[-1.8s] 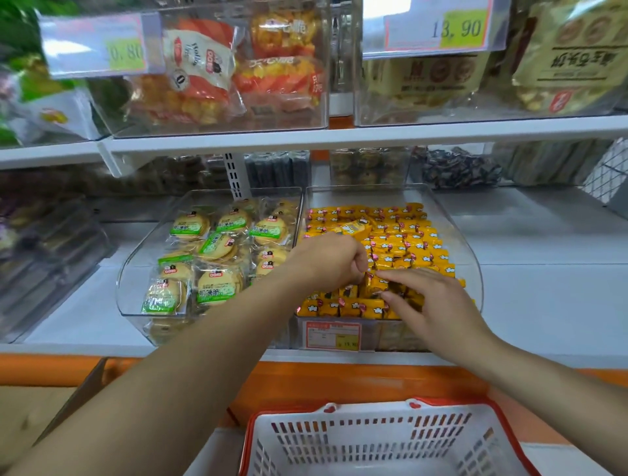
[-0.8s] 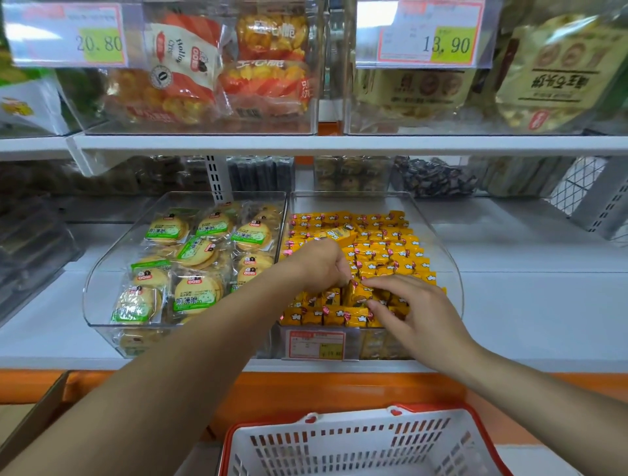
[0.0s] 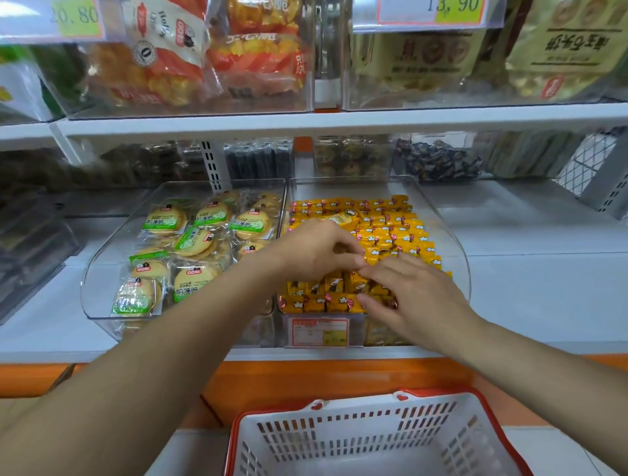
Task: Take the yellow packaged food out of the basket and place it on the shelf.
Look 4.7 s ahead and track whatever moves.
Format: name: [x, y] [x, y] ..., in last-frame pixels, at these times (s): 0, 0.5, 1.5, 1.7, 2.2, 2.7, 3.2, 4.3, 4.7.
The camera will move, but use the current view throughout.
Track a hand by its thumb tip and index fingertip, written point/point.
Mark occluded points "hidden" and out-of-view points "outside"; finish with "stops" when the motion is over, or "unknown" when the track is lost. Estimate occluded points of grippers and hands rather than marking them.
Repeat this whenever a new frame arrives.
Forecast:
yellow snack packet: [339, 220] [339, 220] [343, 216] [345, 242] [374, 271] [376, 233] [381, 234] [342, 293] [337, 286]
left hand: [362, 258]/[362, 254] [360, 268]/[361, 256] [332, 232]/[325, 206] [334, 264]/[333, 226] [339, 272]/[332, 226] [341, 294]/[332, 283] [346, 272]/[325, 263] [334, 268]/[332, 267] [334, 256]/[329, 257]
right hand: [359, 293]/[359, 275] [361, 295]/[353, 279] [361, 296]/[354, 272] [380, 250]/[393, 206] [365, 274]/[363, 219] [364, 229]/[391, 199] [373, 229]/[395, 196] [347, 309]/[342, 282] [337, 301]/[335, 276]

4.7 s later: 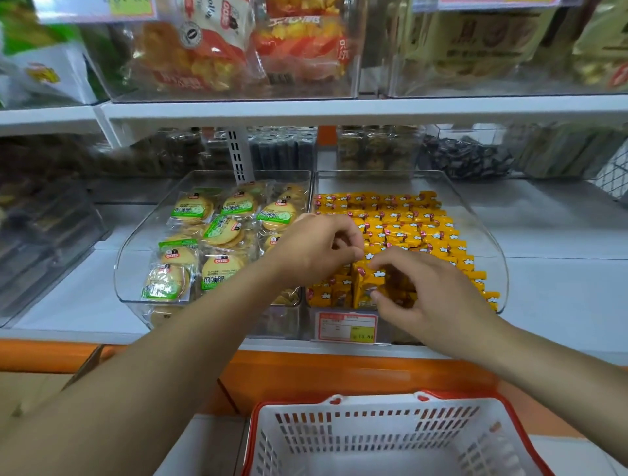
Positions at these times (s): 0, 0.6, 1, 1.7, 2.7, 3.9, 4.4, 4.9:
yellow snack packet: [368, 282] [374, 275] [369, 277] [369, 264] [366, 276] hidden hidden hidden
left hand: [363, 250]/[359, 252] [368, 258]/[365, 254] [371, 266]/[368, 263] [363, 290]/[360, 285] [359, 277]/[352, 283] [348, 307]/[342, 297] [296, 464]/[282, 434] outside
right hand: [368, 296]/[366, 271] [369, 310]/[365, 297] [371, 310]/[371, 281] [370, 250]/[373, 249] [360, 269]/[359, 271] [364, 314]/[351, 280] [363, 456]/[358, 428] outside

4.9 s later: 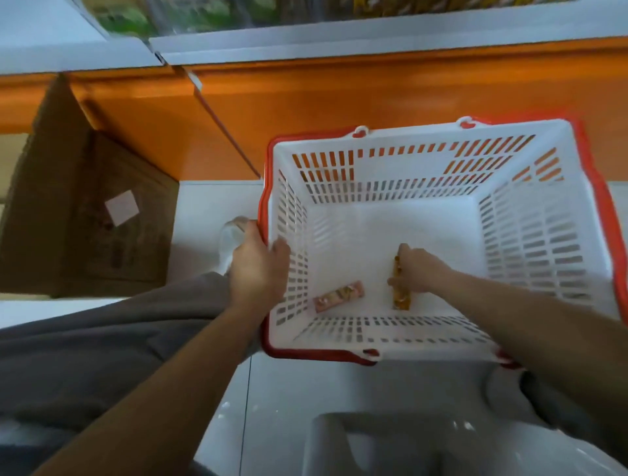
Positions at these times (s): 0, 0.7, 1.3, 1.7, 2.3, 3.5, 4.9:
yellow snack packet: [401, 283] [362, 300] [391, 238] hidden hidden hidden hidden
pink snack packet: [339, 296] [330, 308] [342, 251] hidden outside hidden hidden
left hand: [277, 239]/[271, 231] [279, 236]/[274, 228] [323, 210]/[307, 175] outside outside outside outside
right hand: [388, 278]/[404, 256] [348, 316]/[345, 297] [351, 250]/[346, 228] outside outside outside outside

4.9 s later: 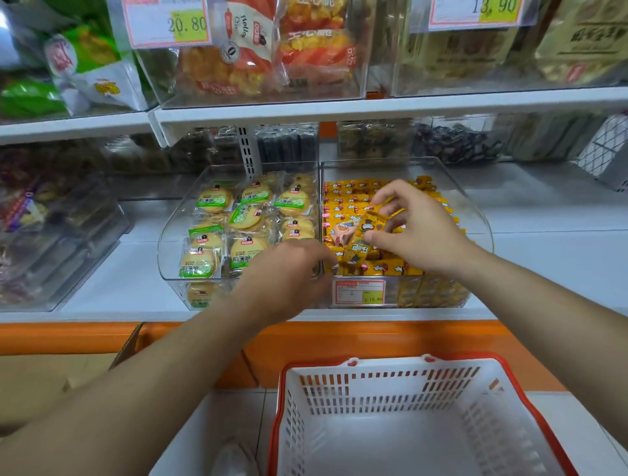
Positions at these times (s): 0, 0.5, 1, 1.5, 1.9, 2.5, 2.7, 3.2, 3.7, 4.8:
yellow snack packet: [362, 240] [350, 240] [356, 247] [355, 258] [351, 257] hidden hidden hidden hidden hidden
pink snack packet: [343, 231] [343, 231] [343, 231] [343, 231] [343, 231] [343, 231] [343, 231] [351, 225] [357, 220] [341, 242]
left hand: [334, 272]/[338, 256] [351, 226]/[330, 203] [328, 276]/[324, 220] [355, 262]/[354, 240] [338, 267]/[339, 251] [354, 262]/[351, 241] [353, 261]/[352, 260] [328, 262]/[332, 243] [345, 221]/[332, 206] [335, 228]/[335, 203]
right hand: [362, 236]/[372, 207] [352, 261]/[350, 216] [354, 258]/[359, 225] [362, 262]/[351, 251] [349, 244]/[352, 246] [352, 228]/[354, 234] [350, 249]/[353, 253] [360, 222]/[347, 201] [345, 255]/[357, 213] [348, 262]/[345, 262]

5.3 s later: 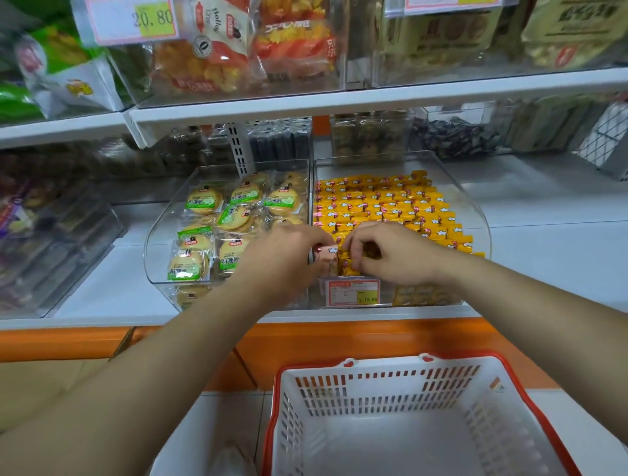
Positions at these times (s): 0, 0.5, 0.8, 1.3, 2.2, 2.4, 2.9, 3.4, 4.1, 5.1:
left hand: [329, 256]/[334, 237] [332, 261]/[334, 247] [333, 261]/[330, 247] [335, 274]/[337, 266] [388, 235]/[367, 211] [380, 231]/[370, 208] [378, 205]/[363, 184] [373, 198]/[363, 182] [370, 188]/[365, 175] [395, 285]/[391, 244]
right hand: [352, 265]/[354, 267] [338, 239]/[332, 248] [326, 229]/[331, 232] [328, 249]/[331, 250] [391, 234]/[397, 205] [391, 230]/[393, 206] [392, 208]/[396, 183] [379, 196]/[381, 181] [386, 184]/[387, 172] [408, 271]/[400, 233]

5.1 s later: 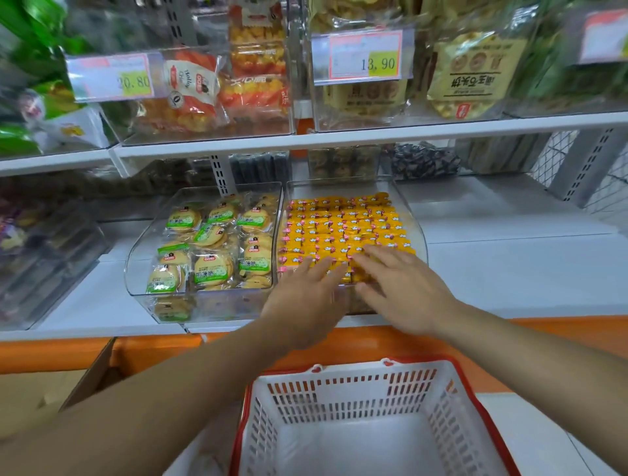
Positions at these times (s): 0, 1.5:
left hand: [346, 294]/[345, 259] [348, 280]/[344, 251]

